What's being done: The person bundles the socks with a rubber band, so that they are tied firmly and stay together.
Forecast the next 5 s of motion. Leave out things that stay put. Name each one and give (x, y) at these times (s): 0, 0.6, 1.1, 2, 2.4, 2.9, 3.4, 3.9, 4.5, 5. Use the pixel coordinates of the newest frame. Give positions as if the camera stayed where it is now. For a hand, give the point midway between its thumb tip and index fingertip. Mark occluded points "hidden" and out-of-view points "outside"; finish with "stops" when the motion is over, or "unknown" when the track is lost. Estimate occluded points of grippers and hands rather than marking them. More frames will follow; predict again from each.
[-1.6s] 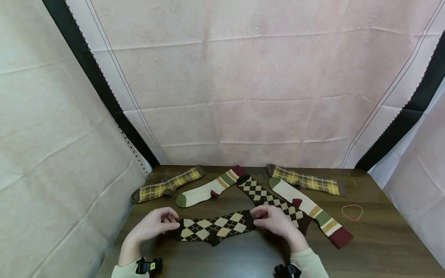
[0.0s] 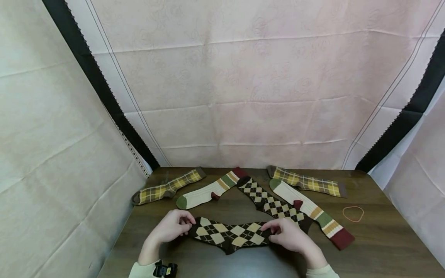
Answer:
brown argyle sock with large diamonds: (229, 236) (247, 238) stops
left hand: (192, 225) (210, 227) (204, 229) (207, 229) (207, 229) (207, 229) (211, 221) (234, 206) (241, 188) (240, 181)
right hand: (264, 236) (281, 239) (283, 242) (284, 242) (284, 242) (283, 241) (285, 235) (300, 224) stops

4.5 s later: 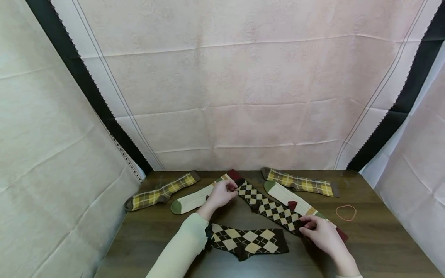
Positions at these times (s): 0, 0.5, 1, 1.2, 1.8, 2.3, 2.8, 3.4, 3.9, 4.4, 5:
left hand: (236, 190) (235, 184) (235, 184) (235, 184) (235, 185) (235, 187) (236, 187) (235, 190) (235, 189) (232, 186) (226, 190)

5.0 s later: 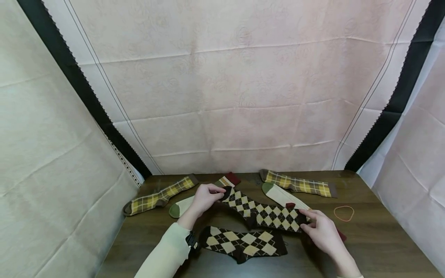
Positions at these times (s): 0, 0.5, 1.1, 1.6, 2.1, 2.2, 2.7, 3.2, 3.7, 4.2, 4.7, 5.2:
brown argyle sock with small diamonds: (261, 215) (252, 223) (244, 232) (241, 235) (240, 238) (240, 239) (239, 243) stops
left hand: (223, 193) (212, 204) (202, 215) (199, 220) (198, 221) (198, 222) (197, 226) (198, 230) (197, 232) (198, 233) (198, 235) (197, 238)
right hand: (298, 218) (290, 222) (283, 229) (280, 231) (278, 232) (278, 234) (278, 237) stops

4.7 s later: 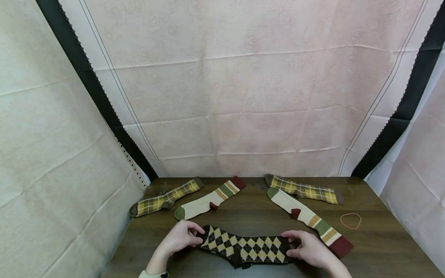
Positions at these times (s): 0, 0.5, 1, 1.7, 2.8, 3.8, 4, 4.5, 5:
cream striped sock with green toe and maroon cuff: (305, 213) (305, 213) (305, 213) (305, 213) (303, 213) (282, 215) (276, 216) (268, 219) (267, 220)
left hand: (202, 238) (202, 241) (201, 242) (201, 232) (200, 225) (218, 221) (224, 218) (228, 211) (227, 212)
right hand: (282, 245) (282, 245) (282, 246) (282, 233) (290, 208) (272, 220) (267, 220) (259, 222) (261, 219)

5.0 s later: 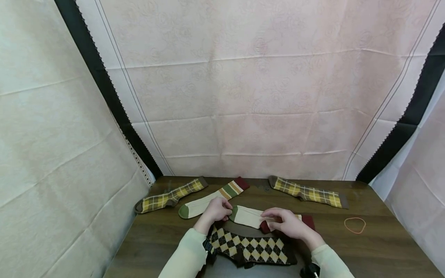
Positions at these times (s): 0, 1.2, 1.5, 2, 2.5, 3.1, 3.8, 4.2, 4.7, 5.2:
cream striped sock with green toe and maroon cuff: (270, 221) (271, 220) (271, 221) (270, 221) (271, 222) (271, 223) (269, 221) (264, 219) (255, 222) (249, 233)
left hand: (230, 211) (230, 214) (230, 215) (230, 214) (230, 214) (229, 216) (228, 209) (223, 203) (214, 203) (205, 212)
right hand: (264, 219) (307, 223) (306, 224) (305, 227) (305, 224) (306, 222) (306, 216) (302, 212) (293, 216) (290, 230)

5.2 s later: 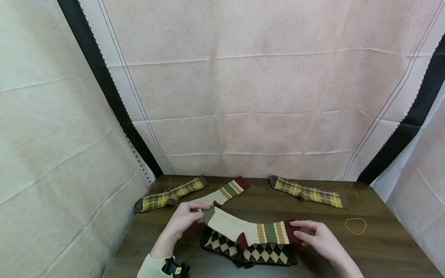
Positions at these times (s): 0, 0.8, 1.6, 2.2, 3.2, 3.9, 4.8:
cream striped sock with green toe and maroon cuff: (250, 233) (245, 246) stops
left hand: (206, 211) (201, 221) (201, 223) (201, 226) (200, 231) stops
right hand: (290, 230) (286, 241) (286, 241) (287, 243) (286, 247) (286, 247) (284, 240)

